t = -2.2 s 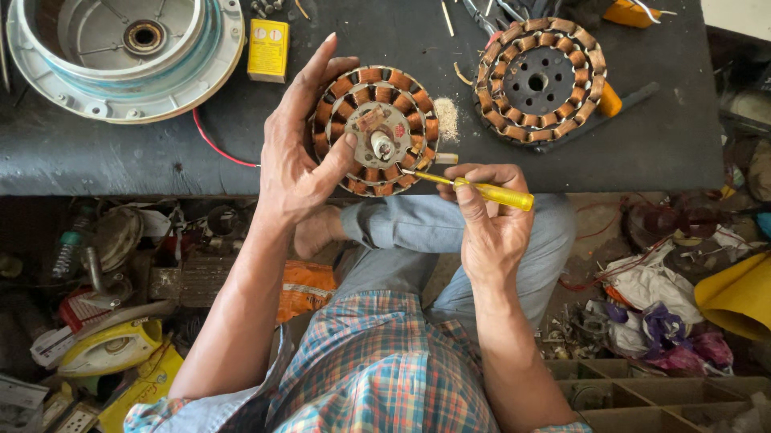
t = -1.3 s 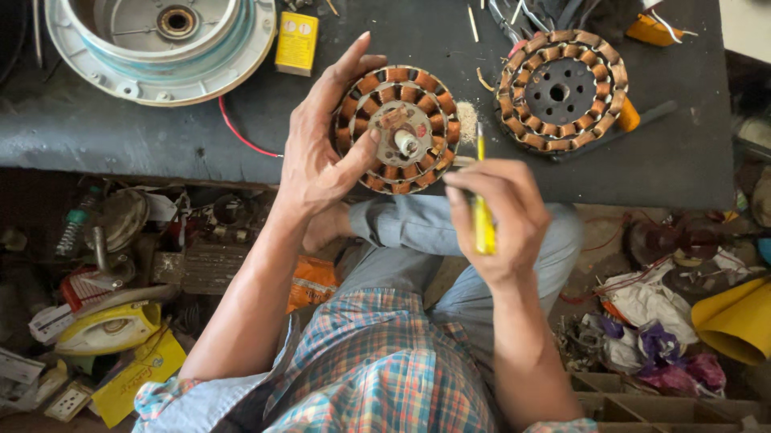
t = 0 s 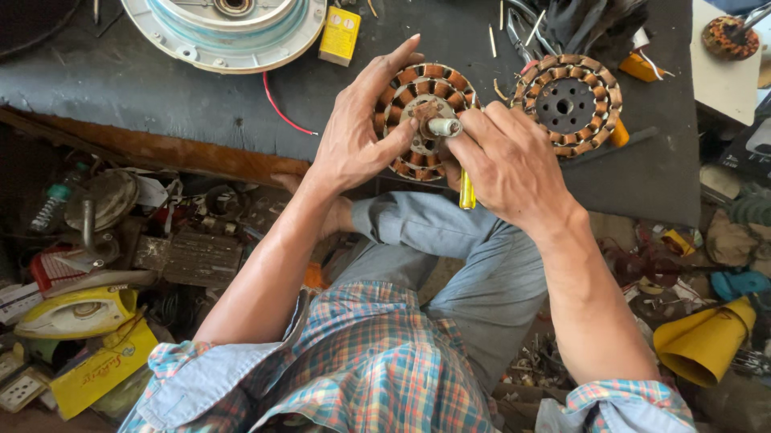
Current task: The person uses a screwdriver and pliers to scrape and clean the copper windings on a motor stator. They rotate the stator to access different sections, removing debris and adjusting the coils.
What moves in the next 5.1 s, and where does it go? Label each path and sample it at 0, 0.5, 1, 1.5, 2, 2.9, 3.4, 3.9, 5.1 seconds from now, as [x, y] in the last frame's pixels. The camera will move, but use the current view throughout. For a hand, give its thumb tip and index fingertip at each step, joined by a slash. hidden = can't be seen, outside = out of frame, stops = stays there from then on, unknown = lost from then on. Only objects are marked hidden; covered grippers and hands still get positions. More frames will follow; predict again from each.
copper-wound stator with shaft: [425, 121] [426, 124] [433, 122] [441, 127] [506, 153] [462, 115] [452, 94] stops
yellow-handled screwdriver: [467, 180] [481, 176] [504, 184] [521, 199] [583, 236] [546, 123] [546, 103] [586, 155] [555, 149]
left hand: [409, 127]/[410, 41] [409, 128]/[408, 44] [434, 148]/[422, 39] [454, 131]/[401, 24] [505, 163]/[444, 62] [482, 143]/[407, 25] [468, 105]/[412, 4] [469, 110]/[416, 7] [476, 108]/[419, 7]
right hand: [449, 166]/[458, 148] [459, 164]/[467, 146] [487, 164]/[491, 143] [500, 178]/[515, 142] [536, 213]/[604, 163] [507, 127]/[527, 66] [515, 102]/[535, 45] [542, 134]/[573, 123] [511, 122]/[543, 121]

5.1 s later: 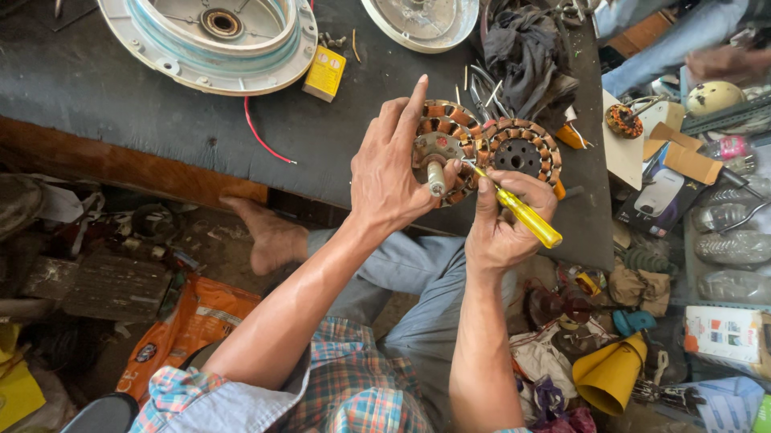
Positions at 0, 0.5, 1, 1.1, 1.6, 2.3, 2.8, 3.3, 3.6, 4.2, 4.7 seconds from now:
yellow-handled screwdriver: [519, 208] [520, 204] [522, 199] [522, 199] [519, 199] [521, 204] [514, 206] [506, 204] [495, 207] [503, 206] [512, 195]
right hand: [484, 181]/[510, 184] [488, 176]/[510, 183] [489, 173]/[510, 179] [488, 171]/[509, 177] [484, 171]/[505, 177] [485, 176]/[507, 183] [478, 180]/[501, 185] [475, 172]/[497, 180] [469, 173]/[491, 181] [475, 167]/[496, 178] [475, 161]/[497, 168]

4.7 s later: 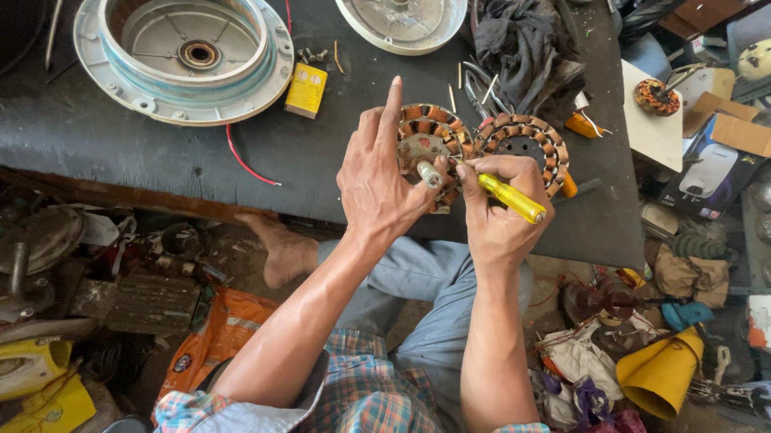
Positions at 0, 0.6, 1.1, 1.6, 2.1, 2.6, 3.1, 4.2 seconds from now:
yellow-handled screwdriver: [502, 192] [479, 212] [500, 191] [484, 202] [483, 211] [501, 178] [477, 213] [498, 287]
right hand: [459, 159]/[485, 164] [453, 170]/[469, 181] [458, 159]/[481, 166] [452, 164]/[472, 171] [453, 173]/[474, 180] [457, 157]/[483, 159] [454, 172]/[468, 181] [534, 297]/[502, 272]

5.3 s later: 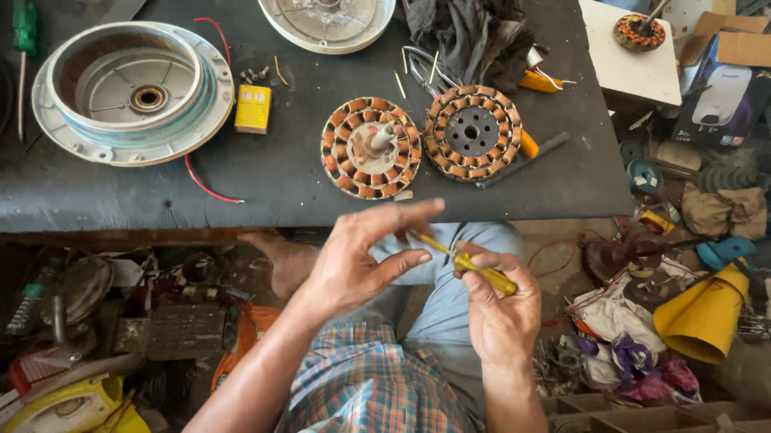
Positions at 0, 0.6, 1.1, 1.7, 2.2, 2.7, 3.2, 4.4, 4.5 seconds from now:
yellow-handled screwdriver: [472, 265] [462, 272] [462, 267] [471, 271] [490, 225] [469, 189] [438, 185] [433, 147] [435, 150]
left hand: [429, 257]/[437, 200] [431, 266]/[455, 195] [422, 255]/[434, 233] [423, 268]/[405, 256] [379, 120]/[365, 73] [388, 137]/[395, 42] [384, 163]/[403, 66] [385, 166]/[403, 59] [386, 165]/[400, 59]
right hand: [473, 280]/[480, 261] [466, 281]/[461, 259] [457, 281]/[460, 259] [460, 271]/[461, 256] [490, 238]/[500, 217] [462, 194]/[461, 166] [431, 188]/[427, 164] [425, 158]/[422, 140] [427, 156]/[421, 140]

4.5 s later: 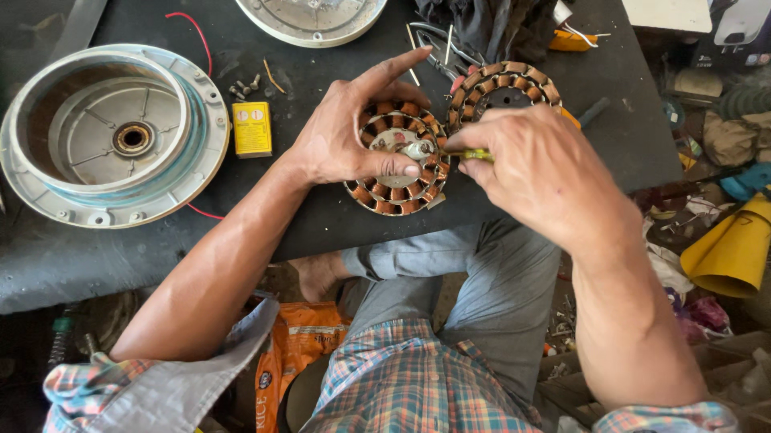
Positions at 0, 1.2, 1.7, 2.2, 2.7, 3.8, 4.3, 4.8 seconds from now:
yellow-handled screwdriver: [475, 154] [474, 152] [445, 165] [478, 160] [452, 166] [472, 149] [474, 159] [475, 169]
left hand: [421, 181]/[420, 47] [424, 174]/[412, 27] [424, 173]/[407, 24] [424, 174]/[407, 23] [426, 173]/[403, 23] [425, 173]/[402, 21] [424, 173]/[397, 17] [424, 170]/[396, 17]
right hand: [467, 162]/[456, 143] [474, 162]/[462, 144] [450, 182]/[450, 165] [463, 167]/[461, 149] [461, 179]/[458, 162] [470, 159]/[457, 136] [452, 180]/[451, 163] [460, 174]/[464, 160]

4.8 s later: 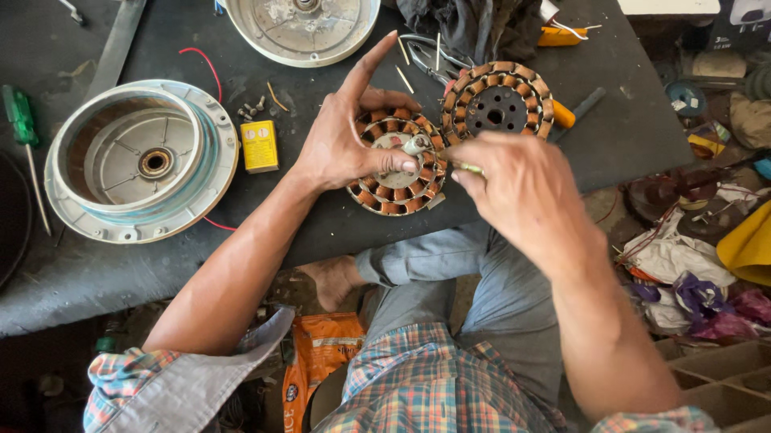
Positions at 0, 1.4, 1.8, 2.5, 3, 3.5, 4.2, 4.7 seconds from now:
yellow-handled screwdriver: [470, 167] [458, 164] [443, 147] [417, 117] [406, 115] [442, 90] [497, 51] [397, 82]
left hand: [419, 171]/[383, 36] [419, 169]/[380, 37] [413, 163]/[372, 29] [417, 168]/[381, 29] [419, 167]/[377, 27] [424, 166]/[381, 24] [418, 169]/[404, 31] [404, 126]/[420, 65]
right hand: [456, 173]/[459, 159] [452, 168]/[452, 154] [446, 178]/[442, 159] [430, 160]/[442, 135] [432, 162]/[435, 131] [433, 159]/[431, 131] [485, 88]/[493, 72] [506, 18]/[496, 0]

